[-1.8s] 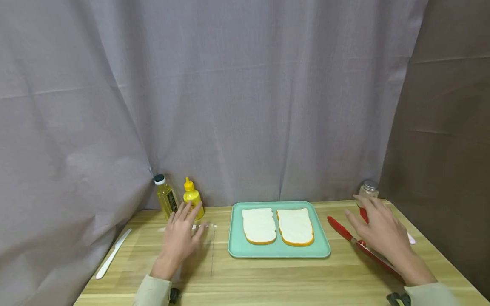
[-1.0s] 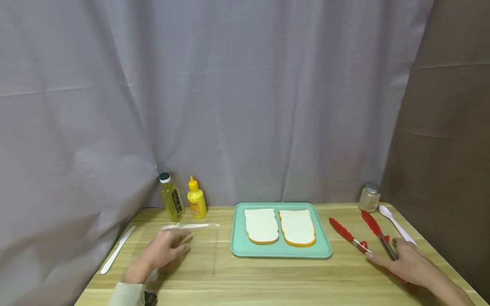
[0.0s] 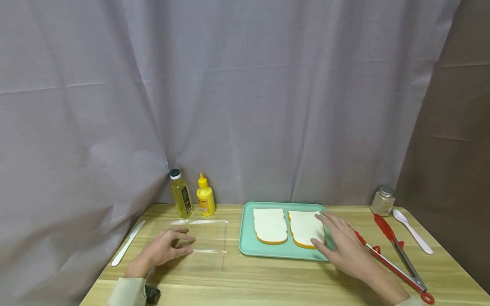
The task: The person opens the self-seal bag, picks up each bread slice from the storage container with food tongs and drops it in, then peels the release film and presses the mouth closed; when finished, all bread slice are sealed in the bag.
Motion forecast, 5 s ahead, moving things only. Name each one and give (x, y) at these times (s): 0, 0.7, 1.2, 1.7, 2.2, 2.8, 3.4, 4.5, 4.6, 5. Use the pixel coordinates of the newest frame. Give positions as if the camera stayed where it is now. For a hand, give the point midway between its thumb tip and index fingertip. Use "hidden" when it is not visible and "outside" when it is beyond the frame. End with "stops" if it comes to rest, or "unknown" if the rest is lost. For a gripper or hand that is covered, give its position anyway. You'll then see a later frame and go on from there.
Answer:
left hand: (202, 243) (203, 244) (202, 242) (200, 238) (200, 232) (196, 227) (197, 228) (200, 231) stops
right hand: (321, 227) (246, 239) (233, 245) (233, 246) (232, 247) (236, 248) (243, 237) (380, 224) (386, 227) (391, 248)

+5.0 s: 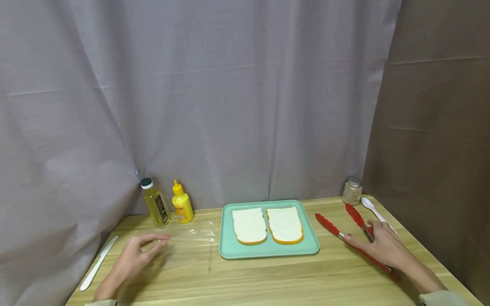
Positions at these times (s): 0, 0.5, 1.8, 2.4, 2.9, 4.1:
red and steel food tongs: (357, 236) (357, 237) (313, 247) (302, 252) (312, 244) (314, 240)
right hand: (362, 234) (363, 239) (319, 249) (311, 249) (319, 244) (319, 238)

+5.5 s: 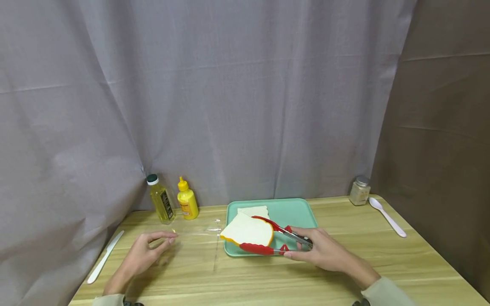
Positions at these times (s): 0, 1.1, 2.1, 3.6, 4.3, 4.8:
red and steel food tongs: (285, 241) (265, 246) (248, 247) (247, 239) (237, 245) (224, 245)
white bread slice: (248, 231) (228, 239) (211, 243) (210, 235) (201, 242) (189, 245)
right hand: (294, 239) (274, 248) (257, 245) (254, 239) (245, 241) (232, 242)

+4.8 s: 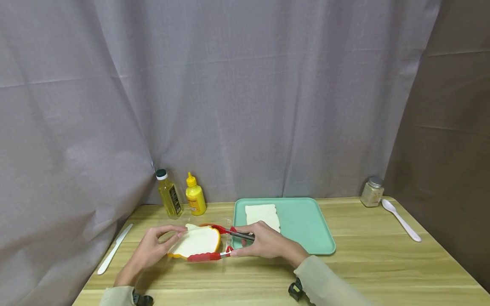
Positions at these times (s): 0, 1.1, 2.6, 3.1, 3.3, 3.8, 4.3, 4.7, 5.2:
red and steel food tongs: (231, 243) (219, 241) (227, 241) (251, 237) (260, 236) (281, 228) (283, 236) (286, 237) (285, 243)
white bread slice: (196, 241) (187, 240) (186, 240) (188, 244) (188, 244) (188, 244) (187, 243) (183, 237) (184, 237)
left hand: (193, 232) (194, 231) (194, 231) (194, 232) (193, 231) (194, 232) (189, 225) (182, 220) (189, 228)
right hand: (240, 240) (227, 238) (235, 239) (259, 240) (268, 235) (286, 226) (291, 231) (296, 232) (295, 240)

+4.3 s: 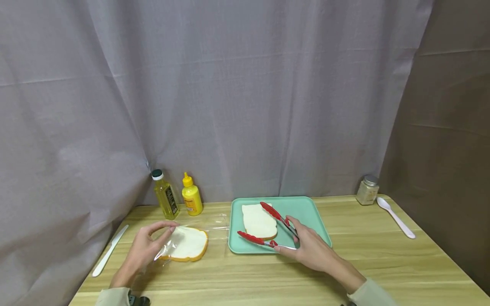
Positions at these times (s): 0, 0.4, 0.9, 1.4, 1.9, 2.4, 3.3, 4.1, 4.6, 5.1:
red and steel food tongs: (279, 235) (283, 236) (282, 242) (286, 236) (289, 233) (294, 229) (284, 232) (274, 239) (271, 245) (264, 245)
white bread slice: (260, 222) (260, 222) (260, 221) (260, 220) (261, 218) (264, 217) (246, 224) (235, 236) (230, 246) (224, 246)
right hand: (288, 230) (293, 230) (292, 239) (296, 234) (298, 234) (302, 226) (294, 229) (285, 235) (281, 241) (275, 241)

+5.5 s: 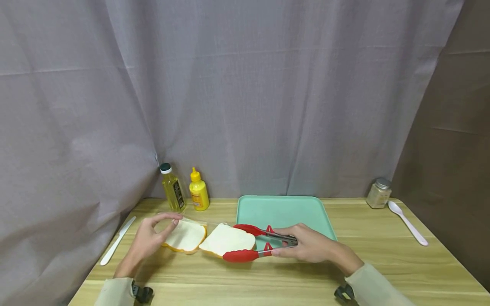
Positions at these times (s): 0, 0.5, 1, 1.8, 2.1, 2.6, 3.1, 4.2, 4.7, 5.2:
red and steel food tongs: (269, 242) (263, 241) (264, 237) (262, 236) (258, 236) (255, 232) (252, 234) (246, 236) stops
white bread slice: (228, 241) (222, 238) (224, 233) (223, 233) (219, 233) (216, 232) (212, 232) (207, 233) stops
right hand: (280, 239) (273, 238) (275, 234) (272, 232) (268, 232) (264, 229) (262, 230) (256, 231) stops

